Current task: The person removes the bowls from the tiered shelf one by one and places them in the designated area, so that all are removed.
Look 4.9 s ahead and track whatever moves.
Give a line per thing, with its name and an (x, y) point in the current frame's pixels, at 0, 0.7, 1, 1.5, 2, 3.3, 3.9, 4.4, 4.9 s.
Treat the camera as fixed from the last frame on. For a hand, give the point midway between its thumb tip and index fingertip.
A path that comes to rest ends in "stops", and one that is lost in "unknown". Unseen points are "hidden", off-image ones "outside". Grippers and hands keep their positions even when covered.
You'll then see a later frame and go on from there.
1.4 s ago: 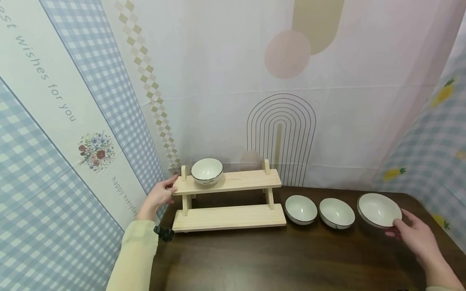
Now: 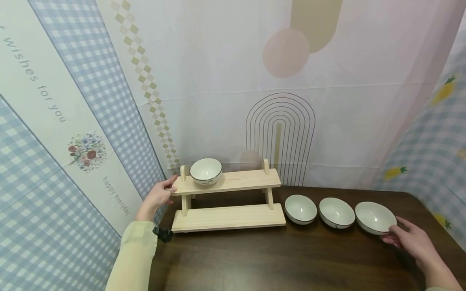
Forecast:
white bowl with dark rim: (375, 219) (371, 235) (375, 235) stops
right hand: (396, 219) (399, 230) (407, 231) (352, 192) (267, 180) (221, 166) (219, 167) (220, 169) (222, 170)

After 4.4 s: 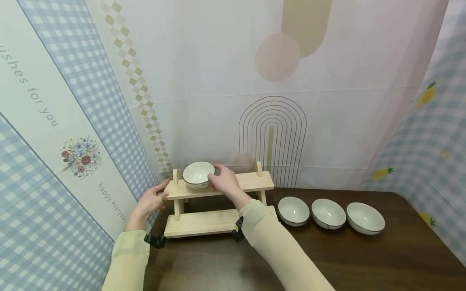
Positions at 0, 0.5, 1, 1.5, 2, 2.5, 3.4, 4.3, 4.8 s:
white bowl with dark rim: (198, 175) (201, 175) (206, 173) (232, 183) (265, 182) (290, 192) (339, 215) (362, 208) (363, 213)
right hand: (214, 170) (216, 171) (221, 172) (247, 181) (279, 181) (304, 193) (358, 218) (381, 207) (381, 208)

